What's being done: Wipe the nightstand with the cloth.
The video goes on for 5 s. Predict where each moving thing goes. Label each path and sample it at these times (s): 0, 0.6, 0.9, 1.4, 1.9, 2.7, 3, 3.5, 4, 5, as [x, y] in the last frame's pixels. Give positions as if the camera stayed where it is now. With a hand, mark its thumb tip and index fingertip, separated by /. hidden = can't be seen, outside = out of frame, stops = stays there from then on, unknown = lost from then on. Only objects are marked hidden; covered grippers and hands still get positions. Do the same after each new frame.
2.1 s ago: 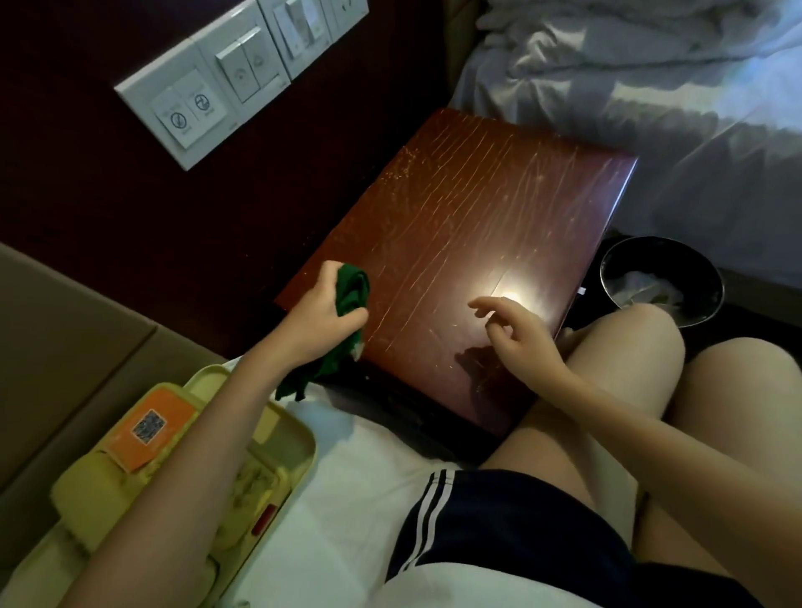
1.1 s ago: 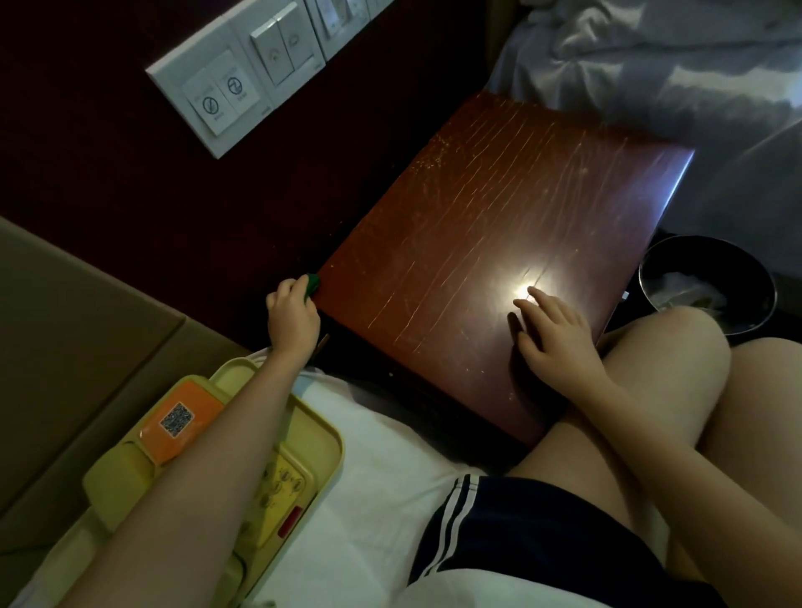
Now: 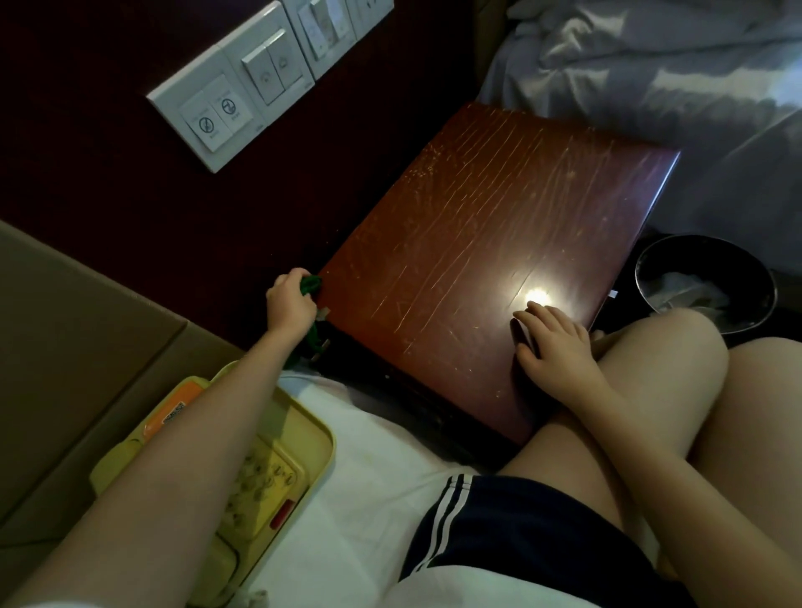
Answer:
green cloth: [311, 291] [358, 319] [421, 367] [316, 282] [339, 289] [332, 290] [332, 278] [365, 313] [362, 348] [367, 325]
left hand: [304, 292]/[307, 275] [344, 332]/[351, 304] [398, 378]/[415, 347] [302, 286]/[311, 272] [325, 295]/[334, 274] [324, 283]/[335, 263] [323, 286]/[330, 261] [351, 321]/[362, 293] [361, 324]/[374, 300] [364, 329]/[360, 311]
right hand: [519, 342]/[514, 306] [516, 338]/[512, 303] [521, 343]/[512, 309] [521, 344]/[515, 315] [517, 340]/[516, 322] [522, 339]/[518, 312] [521, 339]/[519, 313] [517, 340]/[514, 313] [520, 341]/[515, 316] [540, 356]/[532, 331]

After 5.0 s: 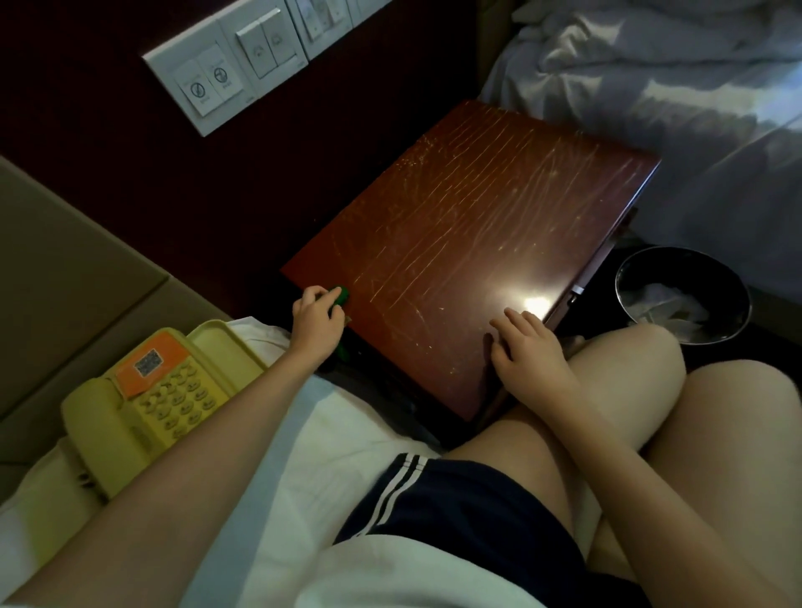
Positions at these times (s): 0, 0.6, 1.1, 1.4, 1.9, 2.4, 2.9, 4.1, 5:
green cloth: [341, 298] [406, 367] [359, 330] [370, 327] [438, 372] [460, 403] [350, 297] [403, 344] [400, 326]
left hand: [336, 301]/[336, 285] [403, 371]/[405, 345] [360, 330]/[360, 307] [365, 334]/[367, 311] [426, 378]/[435, 354] [438, 405]/[458, 388] [343, 302]/[346, 284] [398, 341]/[407, 316] [389, 328]/[401, 307]
right hand: [494, 337]/[492, 315] [488, 413]/[514, 334] [470, 403]/[512, 325] [460, 398]/[507, 323] [482, 418]/[518, 330] [476, 407]/[524, 320] [476, 407]/[519, 314] [488, 392]/[516, 311] [484, 389]/[511, 312]

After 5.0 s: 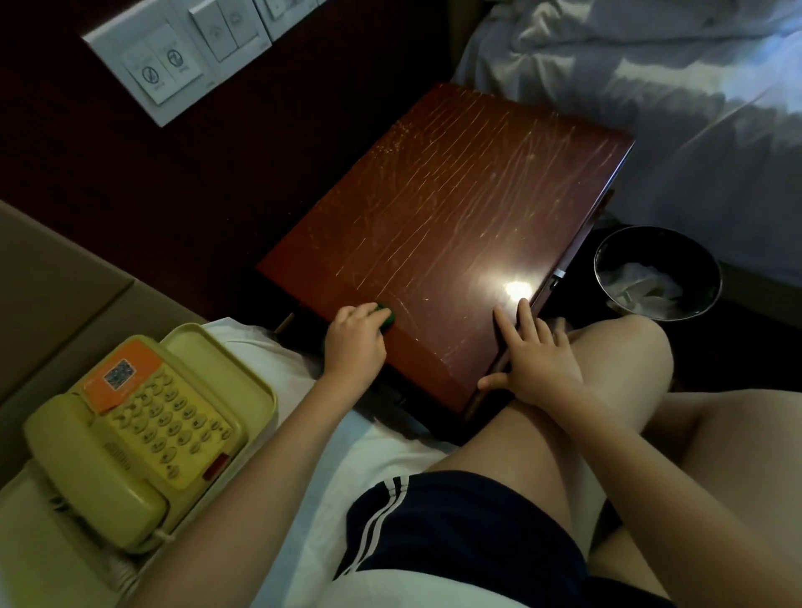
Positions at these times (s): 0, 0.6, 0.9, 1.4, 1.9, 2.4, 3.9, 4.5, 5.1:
green cloth: [385, 320] [403, 337] [390, 331] [454, 374] [358, 338] [349, 293] [320, 280] [343, 284] [410, 341]
left hand: [374, 322]/[384, 299] [392, 336]/[402, 311] [383, 335]/[383, 310] [441, 390]/[459, 364] [358, 336]/[365, 312] [345, 298]/[346, 273] [309, 288]/[318, 265] [334, 299]/[346, 268] [390, 353]/[416, 327]
right hand: [472, 378]/[496, 299] [473, 376]/[500, 302] [476, 372]/[507, 304] [477, 376]/[506, 307] [483, 376]/[503, 307] [472, 381]/[503, 305] [463, 387]/[497, 306] [460, 393]/[494, 304] [459, 393]/[493, 305]

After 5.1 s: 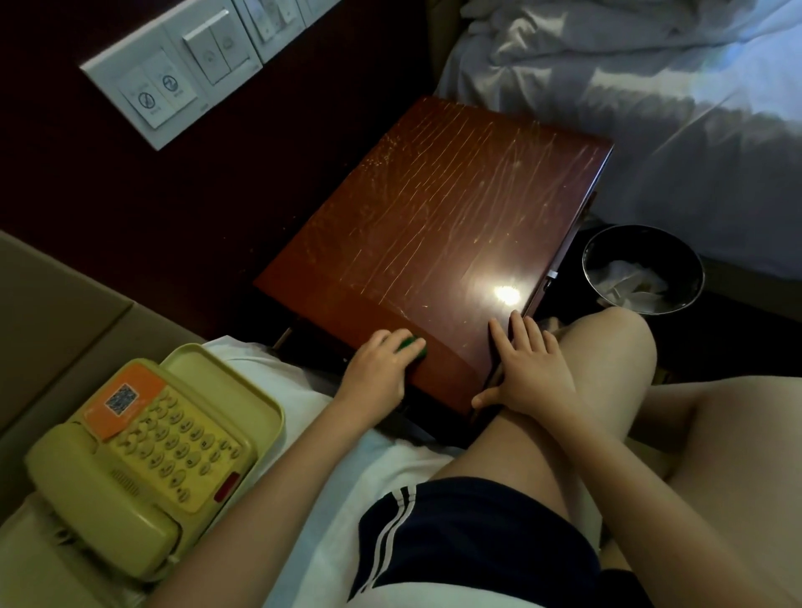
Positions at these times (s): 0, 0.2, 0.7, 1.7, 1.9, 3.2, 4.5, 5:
green cloth: [412, 349] [350, 303] [309, 274] [400, 326] [351, 297] [389, 316] [365, 300] [427, 349]
left hand: [394, 362]/[418, 334] [340, 314]/[355, 285] [305, 287]/[306, 258] [384, 334]/[408, 310] [338, 304]/[357, 281] [388, 327]/[399, 294] [375, 311]/[368, 285] [427, 355]/[435, 331]

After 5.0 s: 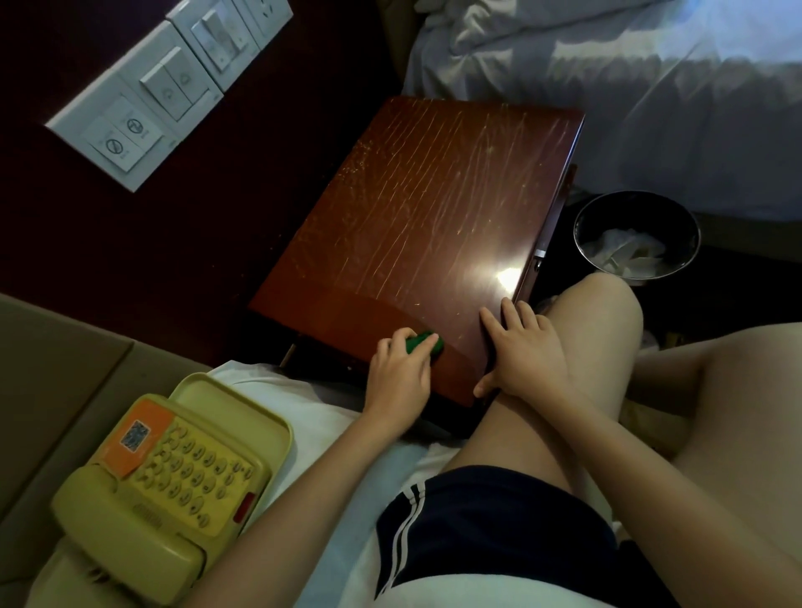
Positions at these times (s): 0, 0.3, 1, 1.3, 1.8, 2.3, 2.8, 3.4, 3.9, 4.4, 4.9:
green cloth: [424, 346] [358, 313] [386, 315] [454, 358] [355, 303] [426, 330] [446, 344] [375, 305] [457, 354] [380, 315] [408, 309]
left hand: [424, 353]/[430, 327] [363, 316]/[363, 296] [391, 324]/[395, 309] [460, 368]/[472, 351] [356, 309]/[357, 293] [426, 342]/[435, 325] [446, 353]/[457, 339] [373, 307]/[372, 291] [465, 365]/[474, 349] [383, 321]/[386, 304] [412, 312]/[415, 295]

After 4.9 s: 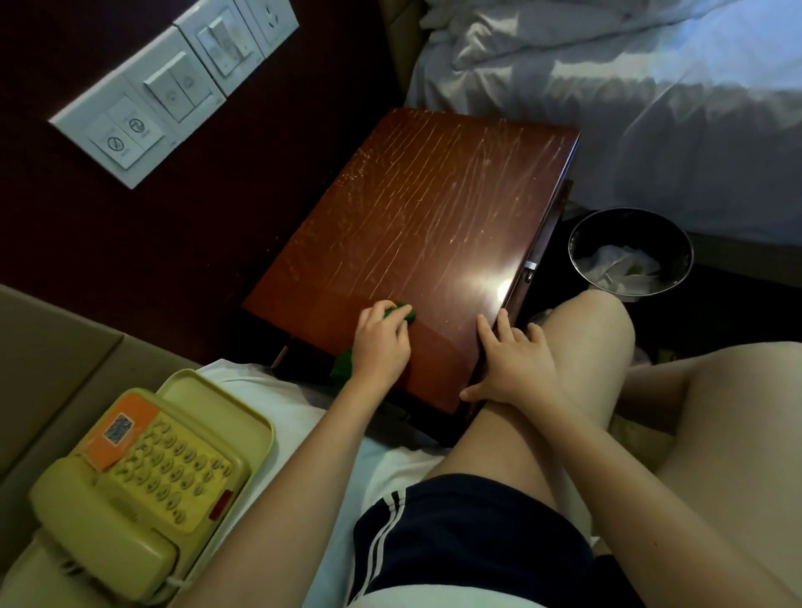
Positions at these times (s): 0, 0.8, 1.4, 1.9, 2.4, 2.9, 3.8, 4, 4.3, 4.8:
green cloth: [397, 315] [403, 319] [415, 350] [455, 351] [397, 368] [420, 365] [424, 366] [384, 328] [435, 342] [419, 332]
left hand: [400, 318]/[405, 301] [408, 317]/[409, 300] [410, 358]/[423, 340] [466, 357]/[472, 334] [469, 322]/[477, 307] [417, 370]/[430, 351] [421, 373]/[431, 352] [382, 329]/[383, 310] [441, 344]/[446, 320] [420, 338]/[428, 319]
right hand: [456, 391]/[477, 306] [464, 379]/[481, 302] [471, 374]/[481, 301] [480, 364]/[488, 304] [483, 362]/[493, 311] [498, 354]/[509, 314] [484, 359]/[491, 314] [483, 359]/[489, 314] [480, 359]/[489, 314] [465, 352]/[471, 315]

